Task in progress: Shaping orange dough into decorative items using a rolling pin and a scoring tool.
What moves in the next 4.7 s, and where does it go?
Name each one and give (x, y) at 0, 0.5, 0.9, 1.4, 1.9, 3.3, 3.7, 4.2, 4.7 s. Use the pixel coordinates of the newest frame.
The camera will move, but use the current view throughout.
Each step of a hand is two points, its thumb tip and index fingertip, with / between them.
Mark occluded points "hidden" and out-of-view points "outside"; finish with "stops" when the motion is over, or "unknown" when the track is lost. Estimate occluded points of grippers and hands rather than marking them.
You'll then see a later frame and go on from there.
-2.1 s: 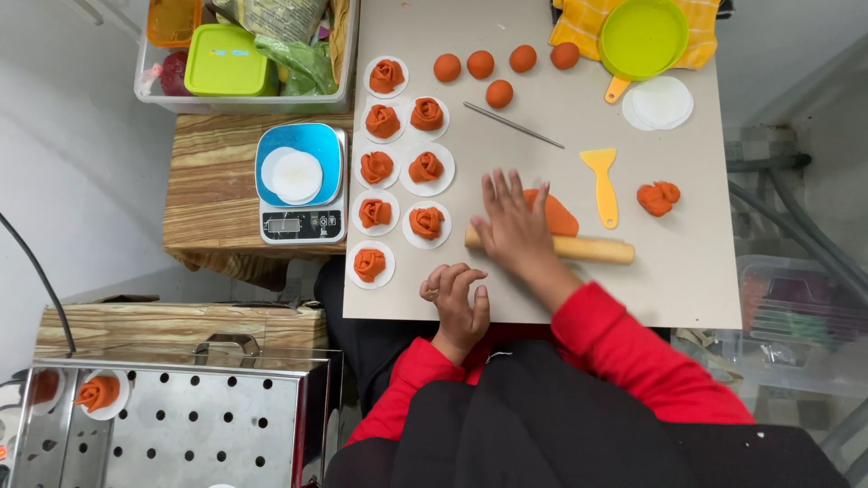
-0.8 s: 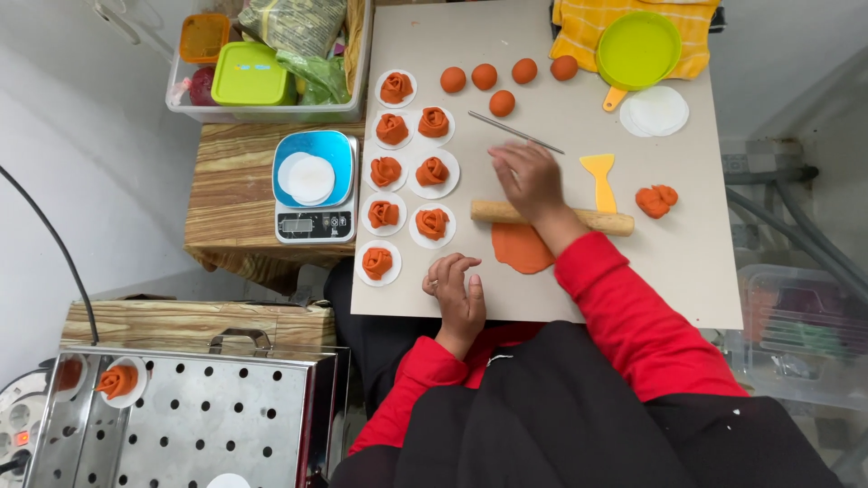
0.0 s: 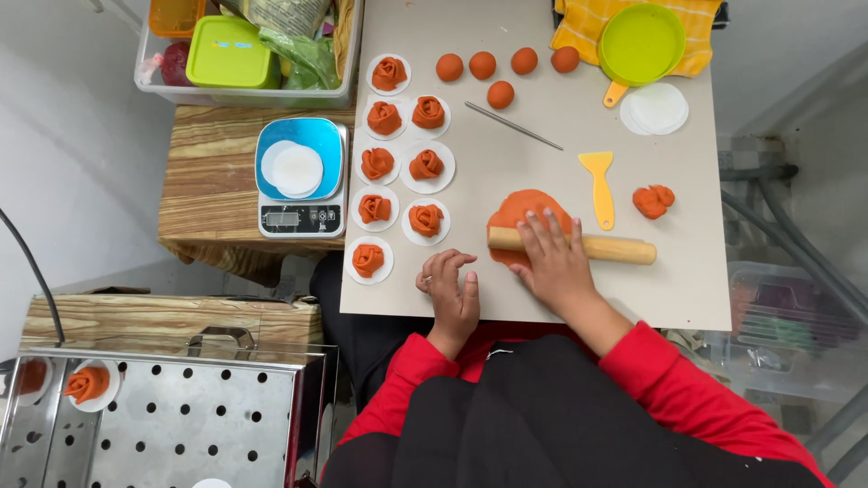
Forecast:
wooden rolling pin: (571, 245) (574, 228) (571, 252) (583, 239) (616, 137) stops
left hand: (471, 273)/(476, 260) (474, 272)/(479, 260) (477, 273)/(479, 259) (510, 265)/(482, 232) (519, 250)/(494, 226) (543, 289)/(535, 247) (539, 286)/(532, 248) stops
right hand: (509, 268)/(521, 223) (503, 224)/(527, 188) (510, 269)/(507, 228) (571, 250)/(566, 222) (602, 146)/(602, 118) (647, 218)/(662, 207) (654, 221)/(659, 213) (659, 226)/(655, 218) (655, 232)/(653, 219)

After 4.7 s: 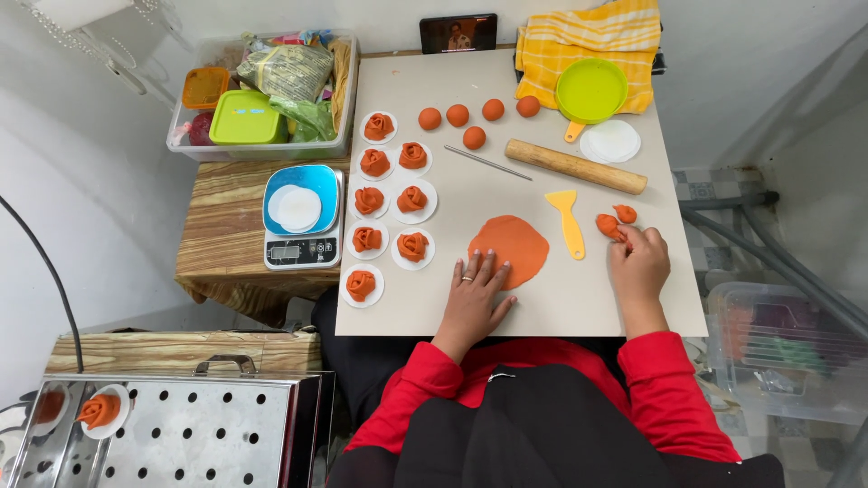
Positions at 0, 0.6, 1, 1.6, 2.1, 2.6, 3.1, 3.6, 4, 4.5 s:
tiny orange dough bud: hidden hidden (627, 247) (641, 253) (635, 250) hidden hidden hidden hidden (520, 264)
left hand: (514, 298)/(509, 266) (513, 297)/(508, 266) (513, 297)/(508, 265) (512, 298)/(507, 267) (511, 298)/(507, 268) (512, 298)/(507, 268) (512, 298)/(506, 268) (513, 297)/(507, 267) (504, 287)/(503, 272) (515, 270)/(513, 260)
right hand: (624, 244)/(620, 233) (623, 250)/(624, 249) (628, 250)/(628, 244) (634, 246)/(636, 243) (644, 250)/(633, 246) (663, 250)/(660, 250) (658, 252)/(634, 279) (650, 233)/(638, 235) (518, 264)/(517, 252) (517, 261)/(517, 254)

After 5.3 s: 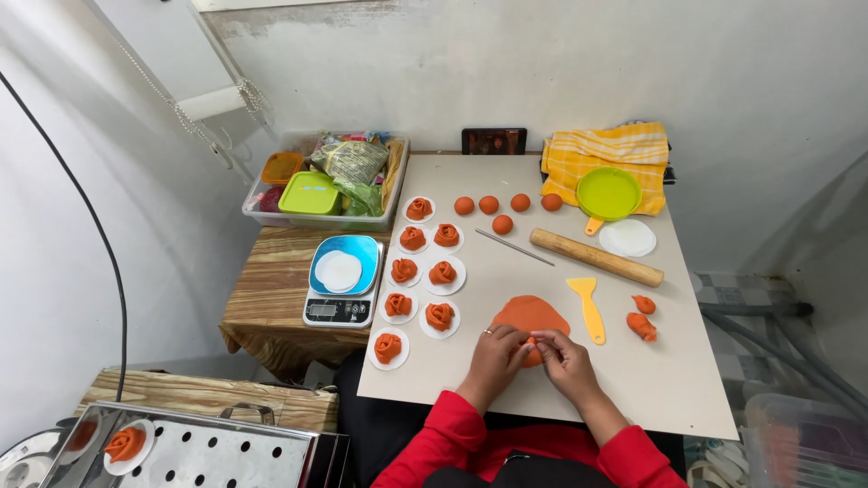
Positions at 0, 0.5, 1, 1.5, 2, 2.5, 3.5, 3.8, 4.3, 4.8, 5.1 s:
yellow plastic scraper: (589, 306) (589, 306) (589, 306) (589, 306) (587, 301) (586, 310) (559, 321) (553, 322) (550, 326) (572, 336) (600, 343)
tiny orange dough bud: (532, 342) (529, 343) (534, 328) (521, 327) hidden hidden hidden hidden hidden hidden hidden
left hand: (533, 344)/(530, 338) (530, 338)/(529, 338) (508, 329)/(513, 322) (518, 338)/(517, 324) (529, 347)/(532, 328) (530, 349)/(532, 327) (527, 346)/(527, 326) (527, 348)/(533, 329) (528, 348)/(534, 331) (535, 354)/(538, 333) (550, 367)/(548, 338)
right hand: (537, 343)/(531, 335) (529, 349)/(528, 334) (535, 332)/(534, 323) (531, 333)/(529, 329) (575, 330)/(586, 316) (593, 340)/(608, 338) (547, 320)/(558, 324) (544, 322)/(554, 326) (543, 325)/(550, 327) (561, 333)/(571, 337) (588, 338)/(599, 344)

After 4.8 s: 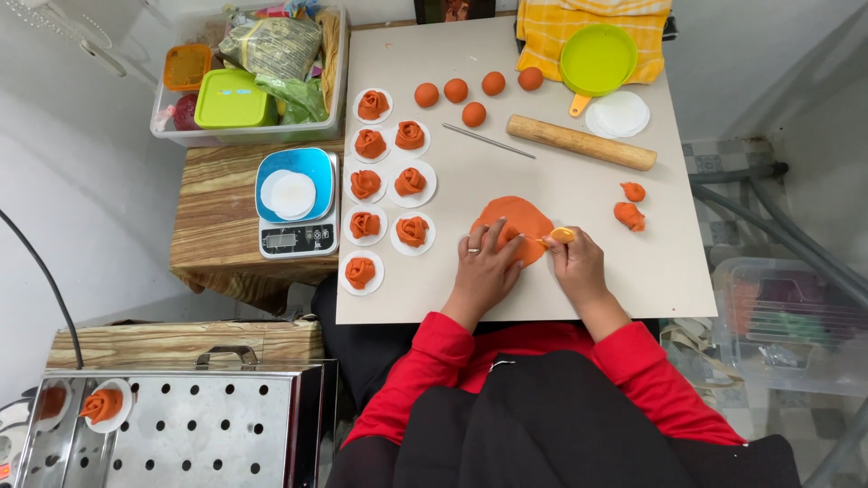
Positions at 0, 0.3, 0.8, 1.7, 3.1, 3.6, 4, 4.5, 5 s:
yellow plastic scraper: (557, 237) (587, 242) (545, 206) (528, 202) (521, 234) (495, 209) stops
left hand: (518, 262)/(520, 239) (535, 273)/(532, 243) (529, 269)/(517, 237) (524, 265)/(510, 229) (512, 253)/(510, 225) (501, 222)/(499, 207) (501, 221)/(495, 208) stops
right hand: (546, 237)/(556, 239) (574, 238)/(587, 244) (531, 206)/(544, 201) (511, 207)/(519, 202) (507, 236)/(512, 221) (530, 225)/(545, 204) (550, 208)/(562, 192) (544, 207)/(552, 195) (536, 208)/(545, 197)

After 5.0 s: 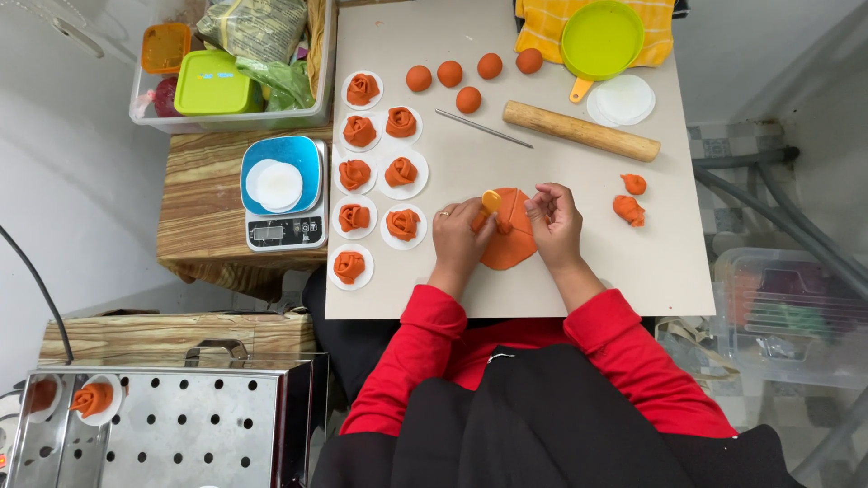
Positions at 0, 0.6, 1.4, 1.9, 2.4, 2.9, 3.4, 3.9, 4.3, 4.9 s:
yellow plastic scraper: (491, 203) (474, 203) (460, 214) (484, 223) (490, 222) (493, 223) (489, 228) (490, 227) (487, 227) (461, 261)
left hand: (494, 215)/(486, 205) (478, 211)/(470, 205) (469, 218)/(466, 225) (488, 233)/(478, 246) (490, 235)/(480, 246) (494, 234)/(486, 239) (493, 236)/(486, 240) (493, 236)/(486, 240) (490, 233)/(482, 243) (468, 263)/(461, 273)

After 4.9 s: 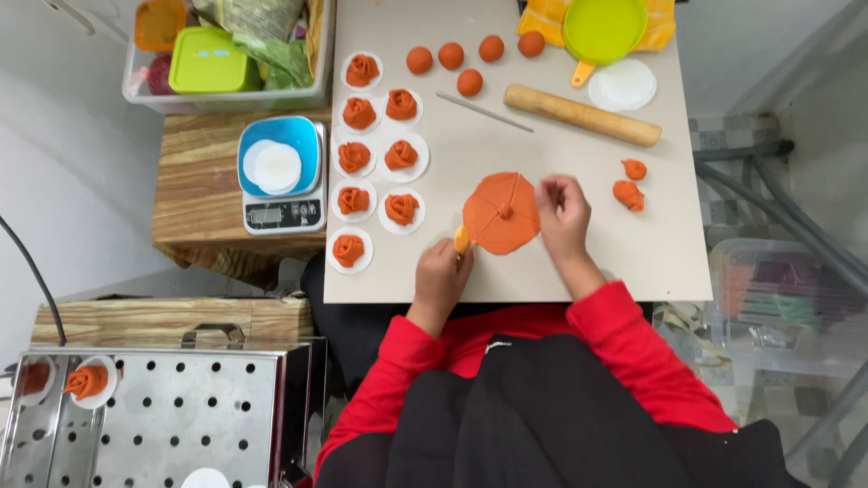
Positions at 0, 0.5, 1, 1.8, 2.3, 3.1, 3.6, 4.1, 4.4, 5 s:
yellow plastic scraper: (462, 241) (520, 222) (498, 217) (494, 219) (510, 250) (594, 222) stops
left hand: (469, 245)/(462, 255) (506, 261)/(484, 231) (498, 257)/(477, 234) (488, 254)/(480, 233) (488, 256)/(481, 232) (499, 255)/(492, 240) (500, 254)/(496, 246) (496, 248)/(496, 257) stops
right hand: (537, 190)/(540, 185) (531, 228)/(534, 208) (518, 223)/(518, 200) (498, 231)/(502, 217) (515, 261)/(516, 242) (528, 199)/(536, 174) (519, 203)/(521, 207) (542, 189)/(537, 221) (526, 192)/(529, 212) (515, 196)/(520, 205)

